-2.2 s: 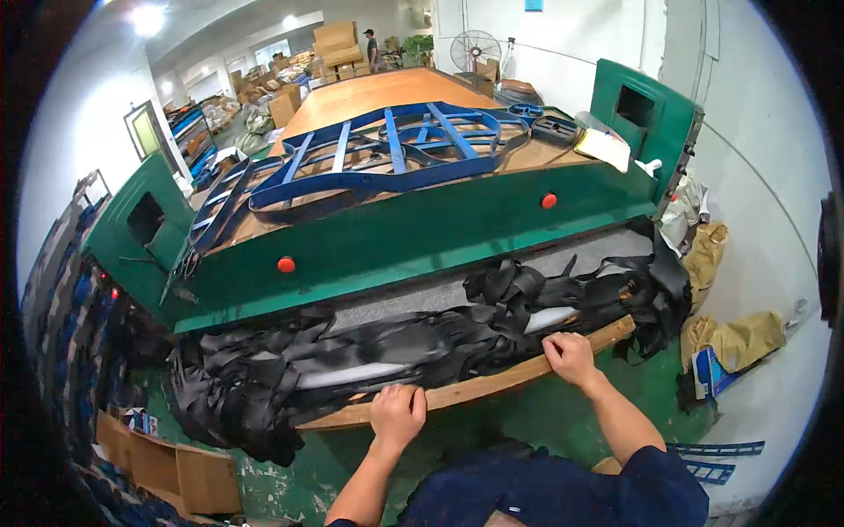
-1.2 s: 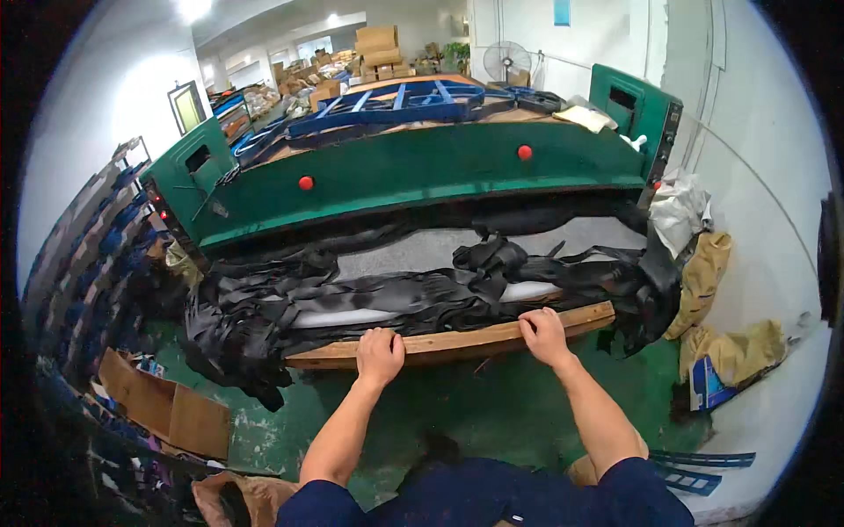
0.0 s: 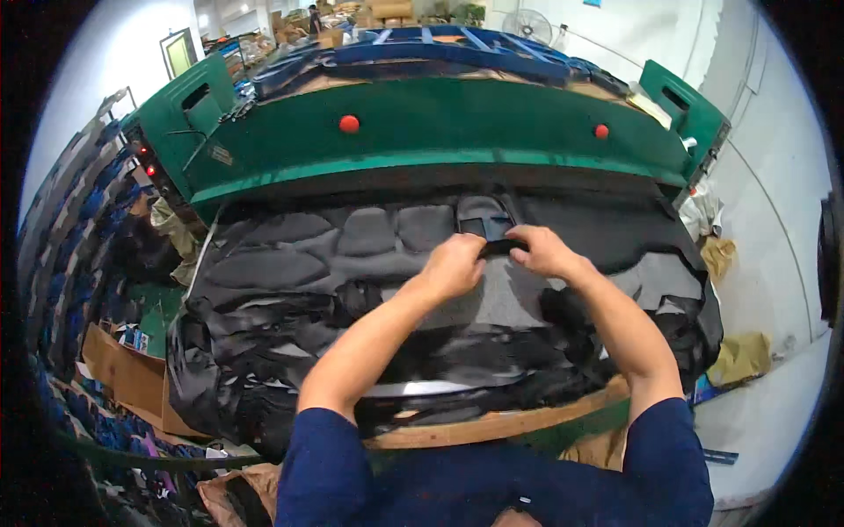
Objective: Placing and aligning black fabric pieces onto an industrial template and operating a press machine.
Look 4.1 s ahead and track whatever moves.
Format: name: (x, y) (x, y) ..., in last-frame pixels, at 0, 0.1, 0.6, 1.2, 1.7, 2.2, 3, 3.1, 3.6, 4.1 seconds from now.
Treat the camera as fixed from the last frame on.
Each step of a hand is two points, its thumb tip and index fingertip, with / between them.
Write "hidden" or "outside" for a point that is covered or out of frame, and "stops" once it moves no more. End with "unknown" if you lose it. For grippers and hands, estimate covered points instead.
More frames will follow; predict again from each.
small metal cutting die with blue crossbar: (487, 231) (486, 230) (483, 219) (482, 219) (483, 216) (493, 196) (595, 217) (600, 216) (618, 221) (620, 221)
left hand: (483, 264)/(482, 248) (489, 257)/(487, 247) (468, 251)/(479, 248) (466, 253)/(475, 247) (468, 254)/(472, 252) (465, 223)/(467, 222) (520, 244)/(502, 216) (524, 244)/(505, 217) (545, 240)/(523, 214) (542, 244)/(516, 215)
right hand: (516, 254)/(512, 236) (506, 248)/(502, 232) (482, 221)/(481, 216) (472, 234)/(473, 220) (476, 224)/(468, 220) (487, 187)/(482, 177) (602, 208)/(602, 213) (612, 207)/(612, 211) (628, 215)/(628, 220) (638, 234)/(625, 217)

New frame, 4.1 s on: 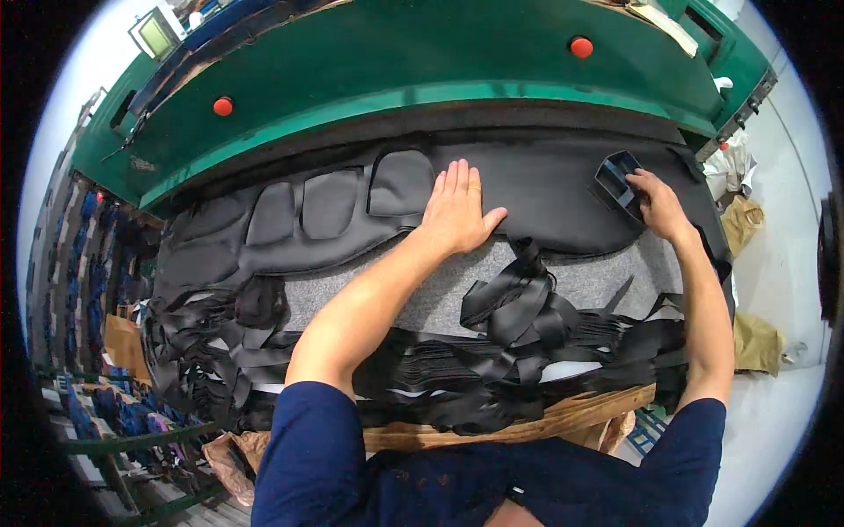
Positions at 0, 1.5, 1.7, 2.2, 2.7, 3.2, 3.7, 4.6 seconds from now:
sliding press tray with wooden front edge: (435, 303) (435, 303) (435, 303) (435, 303) (435, 303) (435, 303) (435, 303) (410, 308)
small metal cutting die with blue crossbar: (622, 183) (475, 171) (473, 172) (475, 173) (471, 171) stops
right hand: (648, 202)/(632, 174) (488, 180)/(493, 169) (487, 181)/(493, 168) (487, 181)/(492, 167) (481, 177)/(485, 164) (488, 171)/(482, 161) (529, 305)/(530, 290) (552, 386)/(556, 386)

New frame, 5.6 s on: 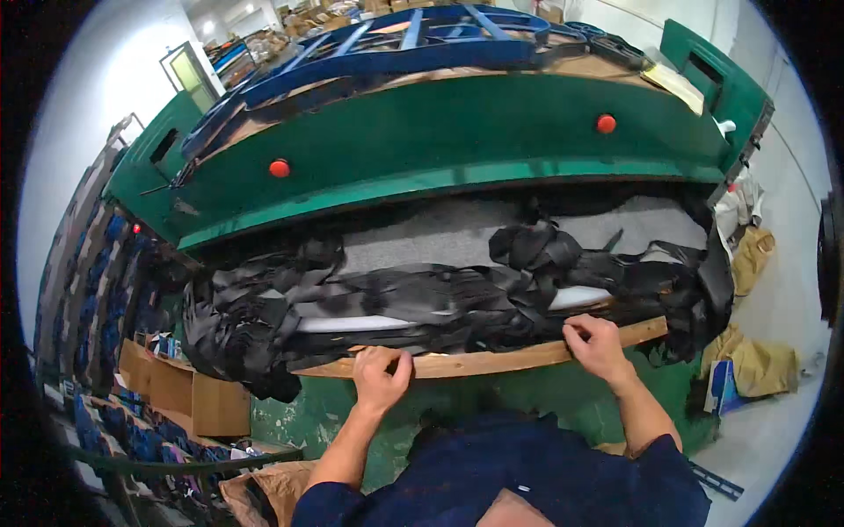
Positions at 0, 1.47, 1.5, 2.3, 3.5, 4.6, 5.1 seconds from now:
sliding press tray with wooden front edge: (455, 279) (422, 278) (422, 278) (422, 278) (462, 279) (510, 270) (510, 270)
left hand: (402, 352)/(398, 356) (373, 176)/(365, 175) (373, 175)/(365, 175) (428, 275)/(418, 270) (465, 358)/(458, 359) (520, 206)/(502, 200) (520, 210)/(504, 202)
right hand: (569, 325)/(570, 321) (641, 149)/(648, 140) (640, 149)/(647, 139) (596, 253)/(598, 248) (590, 333)/(595, 339) (509, 183)/(504, 178) (500, 195)/(497, 178)

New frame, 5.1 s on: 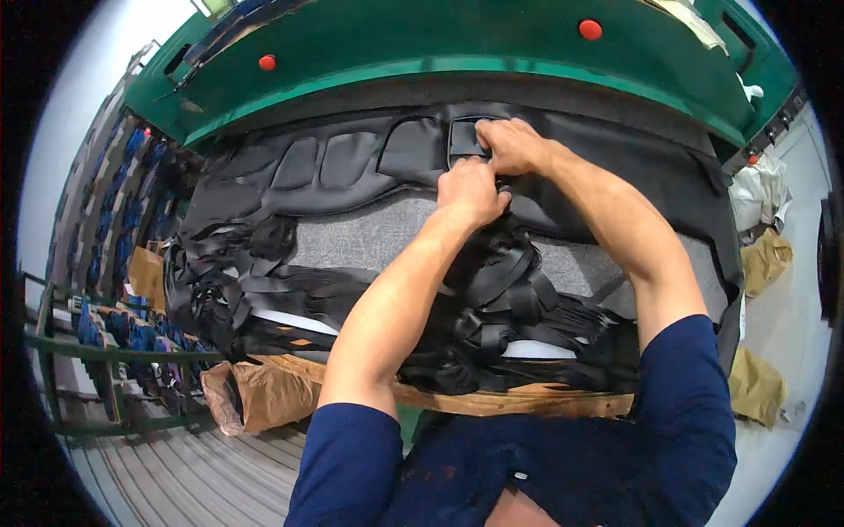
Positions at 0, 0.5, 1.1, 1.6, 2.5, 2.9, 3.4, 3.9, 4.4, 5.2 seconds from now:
small metal cutting die with blue crossbar: (477, 145) (473, 139) (523, 85) (613, 220) (596, 315) (596, 315) (596, 306) (559, 149) stops
left hand: (503, 198)/(486, 179) (500, 197)/(482, 177) (506, 147)/(505, 141) (558, 249)/(569, 243) (560, 181)/(542, 134) (532, 162)/(525, 121) (510, 181)/(508, 147) (513, 176)/(511, 148) (514, 176)/(516, 146) (501, 174)/(504, 145)
right hand: (484, 168)/(485, 143) (480, 151)/(481, 137) (539, 107)/(536, 80) (617, 257)/(614, 248) (673, 172)/(685, 153) (628, 284)/(614, 254) (618, 293)/(603, 280) (576, 154)/(571, 139) (573, 157)/(568, 140) (581, 167)/(579, 132)

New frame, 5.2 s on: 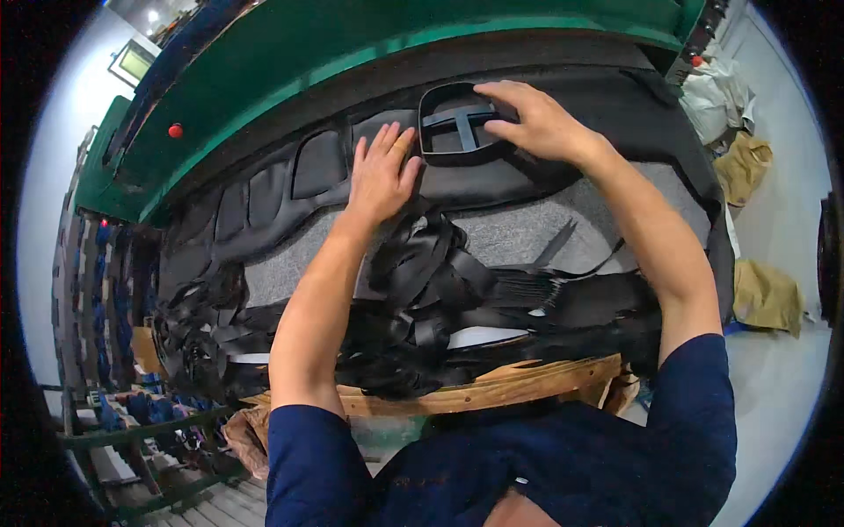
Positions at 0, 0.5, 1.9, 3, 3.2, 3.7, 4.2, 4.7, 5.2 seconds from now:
sliding press tray with wooden front edge: (422, 270) (393, 273) (350, 285) (267, 319) (267, 319) (267, 319) (312, 293) (324, 295) (346, 314)
small metal cutting die with blue crossbar: (460, 120) (494, 137) stops
left hand: (413, 162)/(408, 131) (313, 372)/(304, 359) (326, 366)/(325, 370) (173, 231)/(173, 241) (176, 230)/(174, 239) (201, 258)/(197, 258) (328, 365)/(326, 361) (329, 355)/(328, 353) (332, 383)/(332, 377)
right hand: (493, 127)/(479, 90) (529, 354)/(527, 349) (493, 352)/(493, 359) (580, 89)/(580, 103) (584, 87)/(587, 101) (530, 166)/(536, 164) (513, 331)/(518, 328) (494, 345)/(501, 342) (496, 378)/(502, 375)

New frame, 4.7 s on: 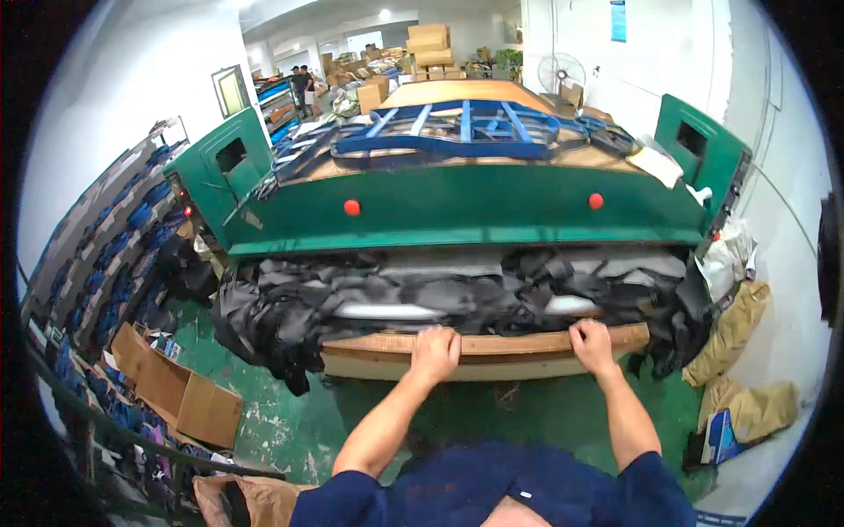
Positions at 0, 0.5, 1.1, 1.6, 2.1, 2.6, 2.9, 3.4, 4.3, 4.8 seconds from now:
sliding press tray with wooden front edge: (468, 292) (479, 307) (491, 333) (538, 343) stops
small metal cutting die with blue crossbar: hidden hidden (575, 252) (575, 252) (575, 259) (565, 258) (569, 259) (567, 251) (635, 245) (665, 259)
left hand: (457, 336)/(452, 340) (456, 357)/(453, 356) (454, 421)/(453, 416) (472, 373)/(472, 366) (571, 291)/(570, 277) (561, 287)/(559, 278) (563, 291)/(562, 283) (561, 289)/(560, 279) (599, 267)/(579, 242) (611, 271)/(587, 242)
right hand: (573, 329)/(575, 331) (577, 348)/(579, 350) (584, 398)/(589, 407) (618, 371)/(616, 368) (594, 273)/(587, 259) (573, 255)/(567, 252) (575, 261)/(565, 255) (575, 250)/(563, 247) (648, 246)/(644, 230) (673, 261)/(673, 248)

